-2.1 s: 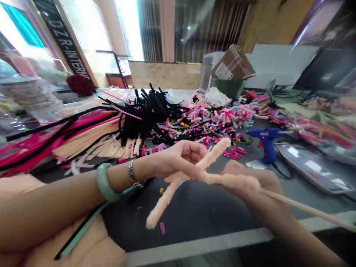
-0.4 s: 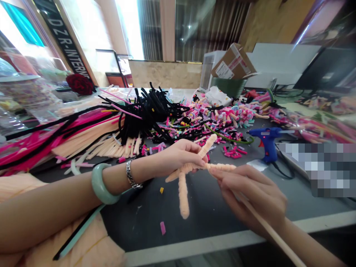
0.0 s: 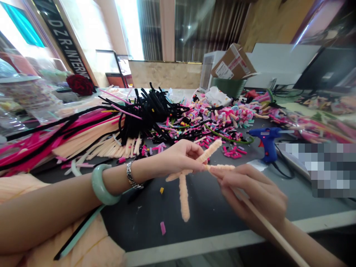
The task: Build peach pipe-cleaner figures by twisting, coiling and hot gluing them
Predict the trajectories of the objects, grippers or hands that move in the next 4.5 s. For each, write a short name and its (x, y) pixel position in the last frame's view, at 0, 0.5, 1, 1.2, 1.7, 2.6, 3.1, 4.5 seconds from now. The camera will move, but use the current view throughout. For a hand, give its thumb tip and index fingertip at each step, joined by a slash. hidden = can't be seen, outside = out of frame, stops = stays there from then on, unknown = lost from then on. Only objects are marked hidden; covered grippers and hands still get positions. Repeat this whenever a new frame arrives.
peach pipe-cleaner figure: (196, 165) (201, 178) (200, 159) (200, 160) (205, 185) (198, 169) (198, 158) (198, 176)
left hand: (211, 172)/(206, 167) (219, 188)/(209, 174) (216, 163)/(206, 153) (222, 164)/(209, 155) (219, 199)/(218, 190) (212, 177)/(202, 179) (211, 161)/(209, 162) (216, 188)/(207, 188)
right hand: (224, 182)/(219, 183) (226, 178)/(221, 179) (224, 183)/(225, 181) (230, 179)/(237, 181) (220, 182)/(226, 183) (226, 183)/(222, 181) (224, 184)/(223, 188) (222, 183)/(216, 186)

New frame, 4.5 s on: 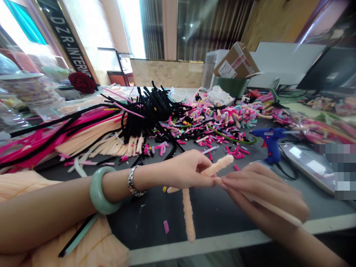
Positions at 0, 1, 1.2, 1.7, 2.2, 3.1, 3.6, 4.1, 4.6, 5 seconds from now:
peach pipe-cleaner figure: (202, 176) (204, 177) (203, 180) (200, 179) (199, 171) (200, 175) (201, 158) (201, 178) (200, 173) (200, 161)
left hand: (220, 187)/(211, 187) (221, 182)/(221, 180) (221, 195)/(216, 191) (210, 187)/(202, 182) (219, 185)/(212, 181) (211, 183)/(199, 180) (216, 159)/(210, 167) (220, 194)/(210, 190) (208, 179)/(197, 177) (215, 164)/(206, 171)
right hand: (227, 183)/(222, 186) (231, 182)/(237, 186) (225, 182)/(231, 183) (222, 180)/(225, 180) (220, 169)/(228, 194) (221, 181)/(221, 190) (226, 175)/(218, 176) (218, 178)/(217, 183) (224, 184)/(220, 187) (227, 178)/(220, 172)

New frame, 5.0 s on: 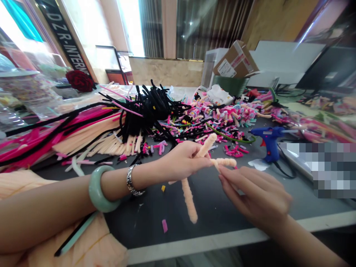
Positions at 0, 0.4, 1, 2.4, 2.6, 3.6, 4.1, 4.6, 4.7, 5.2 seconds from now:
peach pipe-cleaner figure: (199, 159) (199, 161) (200, 176) (200, 160) (200, 168) (201, 172) (200, 171) (199, 168) stops
left hand: (214, 163)/(205, 169) (219, 163)/(214, 165) (202, 184)/(194, 181) (216, 163)/(208, 167) (222, 174)/(215, 176) (205, 179)/(208, 180) (204, 177)/(202, 178) (211, 178)/(206, 179) (212, 179)/(207, 181) (214, 180)/(208, 181)
right hand: (226, 177)/(219, 171) (225, 176)/(219, 174) (221, 172)/(220, 176) (222, 173)/(224, 175) (225, 172)/(235, 178) (238, 183)/(227, 168) (221, 183)/(222, 172) (224, 185)/(216, 181) (225, 190)/(213, 184) (224, 183)/(215, 179)

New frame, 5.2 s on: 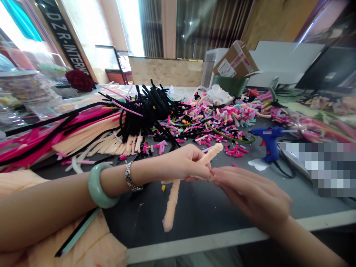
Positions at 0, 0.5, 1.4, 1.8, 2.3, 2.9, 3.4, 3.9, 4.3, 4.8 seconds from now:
peach pipe-cleaner figure: (199, 166) (199, 167) (205, 171) (204, 172) (199, 170) (198, 168) (198, 167) (198, 167) (197, 167) (196, 164)
left hand: (214, 179)/(208, 181) (215, 175)/(202, 177) (210, 173)/(210, 172) (211, 172)/(210, 178) (215, 177)/(199, 180) (215, 178)/(205, 181) (215, 179)/(203, 182) (212, 181)/(204, 183) (211, 180)/(204, 182) (209, 160)/(207, 167)
right hand: (223, 183)/(215, 179) (217, 177)/(218, 169) (220, 175)/(219, 170) (222, 176)/(221, 174) (221, 183)/(216, 182) (221, 184)/(215, 182) (222, 186)/(214, 182) (220, 188)/(214, 184) (220, 189)/(212, 183) (218, 174)/(218, 176)

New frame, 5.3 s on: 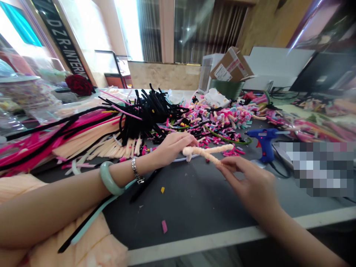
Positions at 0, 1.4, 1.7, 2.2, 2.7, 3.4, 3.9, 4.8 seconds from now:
peach pipe-cleaner figure: (200, 152) (207, 157) (209, 158) (212, 161) (211, 159) (216, 165) (215, 164) (217, 155)
left hand: (194, 137)/(198, 148) (210, 153)/(204, 156) (214, 157)/(203, 155) (212, 165)/(203, 162) (212, 157)/(203, 157) (216, 170)/(205, 165) (215, 169)/(205, 165) (215, 154)/(210, 158)
right hand: (221, 166)/(222, 166) (220, 167)/(220, 165) (221, 167)/(218, 164) (223, 165)/(218, 169) (219, 166)/(218, 166) (223, 162)/(222, 169) (223, 162)/(221, 169) (228, 157)/(225, 159)

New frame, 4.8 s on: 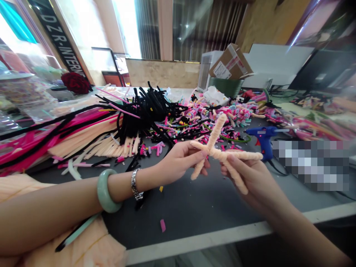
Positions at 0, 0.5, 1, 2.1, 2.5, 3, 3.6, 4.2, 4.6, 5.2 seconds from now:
peach pipe-cleaner figure: (216, 154) (206, 145) (204, 151) (196, 149) (192, 150) (193, 152) (197, 155) (201, 156) (199, 157) (199, 160)
left hand: (213, 152)/(209, 156) (200, 138)/(198, 149) (202, 136)/(205, 148) (202, 141)/(202, 155) (197, 136)/(199, 152) (196, 137)/(200, 155) (202, 144)/(204, 163) (201, 147)/(205, 166) (216, 173)/(207, 169) (216, 192)/(206, 171)
right hand: (227, 155)/(224, 157) (226, 158)/(225, 156) (211, 175)/(215, 168) (212, 171)/(214, 170) (210, 172)/(214, 170) (217, 167)/(223, 152) (219, 169)/(225, 145) (230, 166)/(223, 161) (212, 172)/(211, 172) (212, 176)/(207, 175)

